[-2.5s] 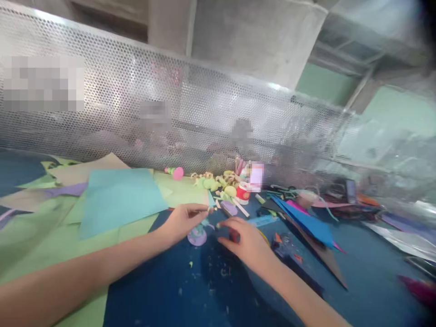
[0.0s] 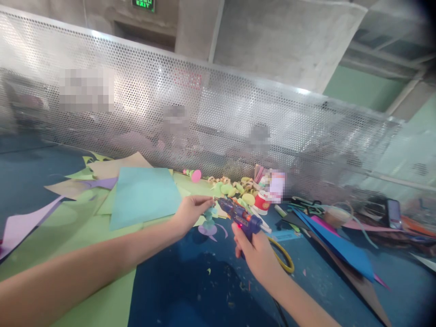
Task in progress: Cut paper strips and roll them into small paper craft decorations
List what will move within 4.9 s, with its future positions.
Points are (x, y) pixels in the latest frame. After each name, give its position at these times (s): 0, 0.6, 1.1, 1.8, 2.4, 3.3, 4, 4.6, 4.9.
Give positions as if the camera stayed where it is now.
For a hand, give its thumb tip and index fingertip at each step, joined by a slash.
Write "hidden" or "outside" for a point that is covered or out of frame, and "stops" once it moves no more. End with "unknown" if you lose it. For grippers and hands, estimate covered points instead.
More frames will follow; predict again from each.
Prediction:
teal paper decoration with purple base: (208, 223) (207, 221) (206, 224) (204, 219) (209, 226) (213, 228) (213, 237) (221, 223) (220, 223)
dark blue glue gun: (244, 220) (274, 218) (310, 261) stops
left hand: (215, 200)/(217, 204) (215, 202)/(216, 201) (215, 207)/(214, 205) (207, 199)/(208, 198) (216, 208)/(216, 207) (218, 207)/(221, 208) (223, 211)/(225, 216) (212, 237)/(223, 226) (212, 237)/(220, 213)
right hand: (233, 227)/(237, 249) (263, 220)/(256, 230) (308, 268)/(316, 272) (234, 213)/(232, 209) (218, 205)/(222, 203) (222, 203)/(221, 201) (225, 207)/(222, 208) (236, 210)/(232, 207) (234, 213)/(229, 210)

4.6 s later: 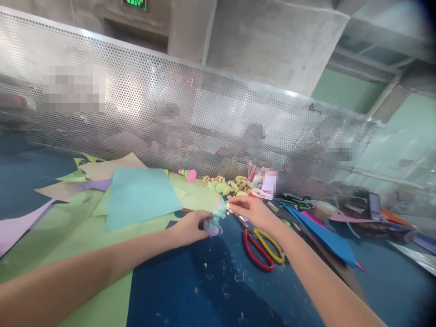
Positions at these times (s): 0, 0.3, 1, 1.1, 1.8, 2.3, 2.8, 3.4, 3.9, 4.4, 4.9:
purple paper circle: (241, 213) (241, 213) (241, 213) (241, 213) (241, 211) (264, 207) hidden hidden hidden hidden hidden
left hand: (207, 233)/(218, 222) (208, 233)/(215, 210) (200, 226)/(213, 210) stops
right hand: (230, 207)/(226, 204) (227, 210)/(223, 207) (248, 207)/(246, 205) (243, 207)/(243, 206) (240, 208)/(240, 206) (263, 204)/(263, 203) (232, 202)/(236, 199) (228, 201)/(230, 200) (230, 183)/(231, 180) (228, 182)/(229, 179) (234, 201)/(235, 199)

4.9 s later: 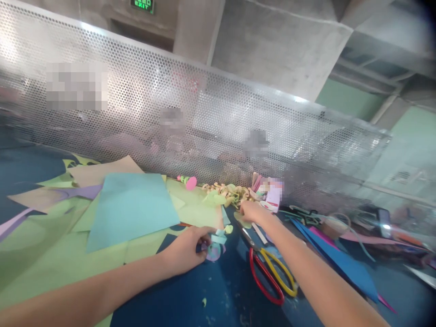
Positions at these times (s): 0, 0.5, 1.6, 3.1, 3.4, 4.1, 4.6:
yellow curled paper decoration: hidden hidden hidden (239, 197) (239, 198) (249, 203) (248, 210)
left hand: (202, 251)/(217, 233) (201, 252)/(217, 233) (201, 252)/(218, 234) (201, 255)/(215, 247) stops
right hand: (238, 216)/(239, 212) (230, 208)/(231, 203) (225, 204)/(226, 200) (240, 201)/(242, 196) (241, 204)/(244, 200) (259, 175)/(259, 173) (242, 187)/(243, 185)

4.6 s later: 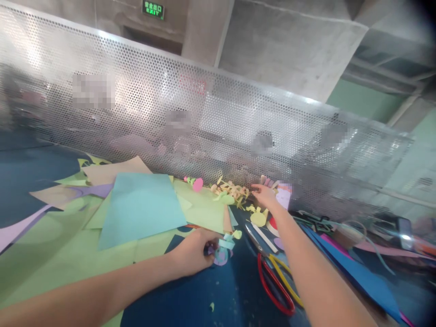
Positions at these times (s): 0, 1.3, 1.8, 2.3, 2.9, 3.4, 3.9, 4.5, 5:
teal paper decoration with purple base: (223, 250) (225, 251) (227, 253) (251, 211) (269, 219) (262, 212) (251, 210) (255, 212) (255, 212)
white paper strip: (264, 238) (264, 238) (264, 238) (264, 238) (264, 238) (264, 238) (264, 238) (267, 240) (302, 239)
left hand: (209, 257)/(223, 252) (211, 258)/(225, 248) (211, 257)/(226, 244) (210, 249)/(220, 226) (211, 250)/(223, 235) (211, 252)/(223, 239) stops

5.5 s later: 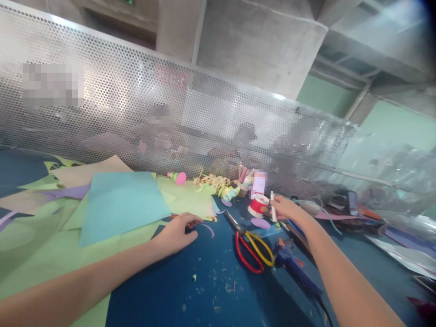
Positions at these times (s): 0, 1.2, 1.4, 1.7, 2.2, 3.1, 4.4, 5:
purple paper circle: (260, 223) (260, 223) (260, 223) (260, 223) (260, 223) (260, 223) (260, 223) (241, 217)
white paper strip: (273, 208) (302, 124) (267, 198) (268, 214) (275, 223) (259, 216) (272, 236) (272, 236)
left hand: (193, 233)/(203, 224) (234, 211)/(235, 206) (238, 209)/(237, 206) (236, 207)/(234, 204) unknown
right hand: (265, 201)/(265, 204) (290, 135)/(279, 144) (266, 194)/(269, 199) (269, 216)/(269, 216) (272, 224)/(273, 224) (261, 221)/(261, 219) (263, 224)/(264, 224) (243, 210)/(242, 208)

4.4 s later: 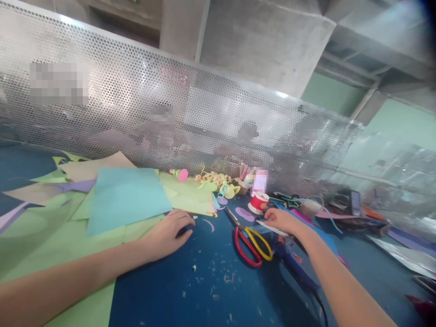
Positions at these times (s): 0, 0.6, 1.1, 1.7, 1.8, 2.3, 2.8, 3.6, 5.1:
purple paper circle: (245, 214) (241, 212) (188, 275) (183, 278) (183, 278) (196, 246) (193, 249) hidden hidden
light blue paper sheet: (127, 198) (127, 198) (121, 188) (123, 185) (122, 185) (129, 185) (126, 185) (161, 229) (155, 243)
left hand: (191, 230)/(196, 228) (188, 228)/(193, 227) (164, 198)/(163, 200) (153, 205)/(150, 202) (155, 197)/(149, 201) (161, 208)/(152, 201) (154, 199)/(149, 201) (163, 288)/(186, 267) (146, 204)/(150, 202)
right hand: (262, 220)/(264, 220) (243, 206)/(242, 204) (192, 258)/(191, 257) (190, 246)/(187, 246) (188, 252)/(185, 248) (195, 244)/(190, 244) (194, 248)/(189, 239) (194, 258)/(188, 249) (175, 305)/(169, 291)

